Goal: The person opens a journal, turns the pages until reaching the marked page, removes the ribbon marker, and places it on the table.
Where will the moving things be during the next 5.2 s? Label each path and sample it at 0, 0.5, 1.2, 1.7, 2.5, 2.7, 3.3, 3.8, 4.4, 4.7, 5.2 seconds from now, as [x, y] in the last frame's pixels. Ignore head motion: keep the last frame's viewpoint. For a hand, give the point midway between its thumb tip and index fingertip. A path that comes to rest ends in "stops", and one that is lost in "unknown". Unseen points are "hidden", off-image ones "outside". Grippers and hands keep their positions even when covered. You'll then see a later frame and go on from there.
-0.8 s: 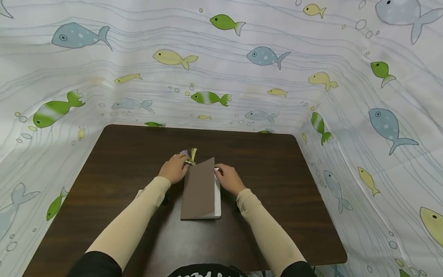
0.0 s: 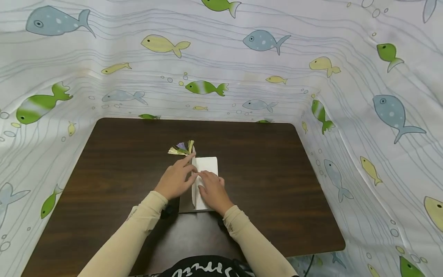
brown-covered journal: [198, 184] [190, 182] [184, 184] stops
left hand: [192, 174] [176, 177] [164, 183] [163, 183] [163, 183] [163, 183] [161, 177] [154, 175] [160, 177] [160, 178] [162, 181]
right hand: [195, 181] [204, 186] [206, 195] [207, 194] [204, 188] [203, 184] [177, 189] [168, 204] [182, 199] [194, 198] [204, 198]

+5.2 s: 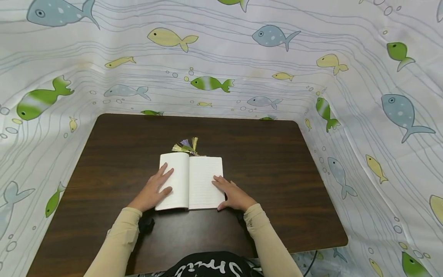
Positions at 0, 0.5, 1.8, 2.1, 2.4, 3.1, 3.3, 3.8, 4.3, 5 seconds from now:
right hand: [210, 196] [210, 196] [210, 181] [214, 178] [194, 187] [179, 205] [182, 204] [203, 193] [212, 195] [211, 192]

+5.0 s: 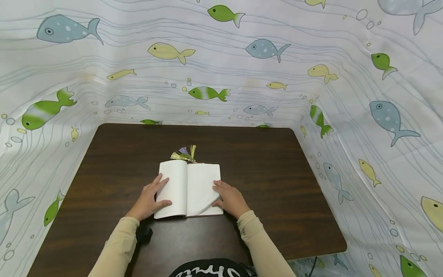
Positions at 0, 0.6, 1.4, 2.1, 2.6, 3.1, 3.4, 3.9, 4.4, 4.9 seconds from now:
left hand: [165, 192] [165, 192] [152, 180] [163, 188] [163, 190] [163, 192] [163, 192] [163, 192] [161, 192] [149, 180]
right hand: [208, 197] [200, 190] [177, 211] [195, 205] [208, 201] [209, 199] [208, 196] [207, 185] [181, 203] [178, 208]

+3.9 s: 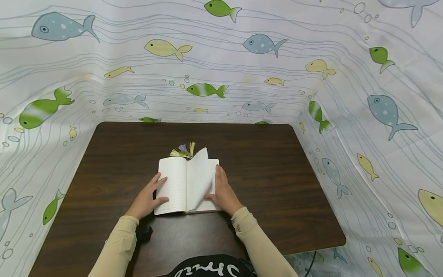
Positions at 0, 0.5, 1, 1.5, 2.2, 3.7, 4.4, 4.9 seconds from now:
left hand: [163, 190] [161, 189] [148, 178] [158, 183] [163, 187] stops
right hand: [207, 182] [181, 201] [177, 206] [178, 205] [194, 199] [210, 201] [200, 194] [184, 188]

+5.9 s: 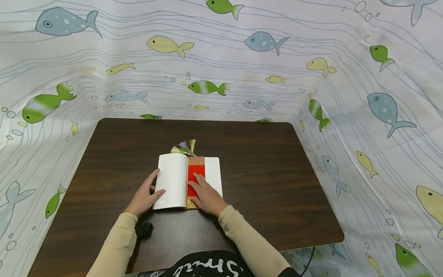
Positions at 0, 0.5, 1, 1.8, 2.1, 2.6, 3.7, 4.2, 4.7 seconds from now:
red ribbon bookmark with purple tassel: [196, 181] [200, 180] [206, 177] [229, 170] [251, 164] [278, 159] [284, 155] stops
right hand: [183, 193] [190, 191] [203, 186] [232, 173] [254, 169] [284, 166] [279, 163] unknown

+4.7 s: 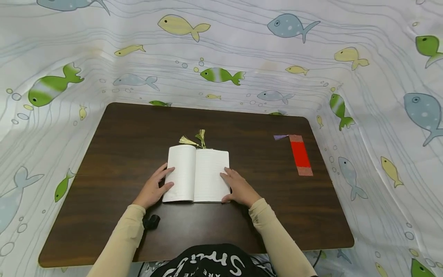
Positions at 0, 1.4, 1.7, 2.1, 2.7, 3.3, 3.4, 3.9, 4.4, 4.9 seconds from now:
left hand: [169, 176] [167, 174] [159, 170] [166, 173] stops
right hand: [216, 186] [193, 190] [185, 198] [187, 196] [217, 187] [217, 188] [218, 187] [217, 181] [215, 179] [219, 171]

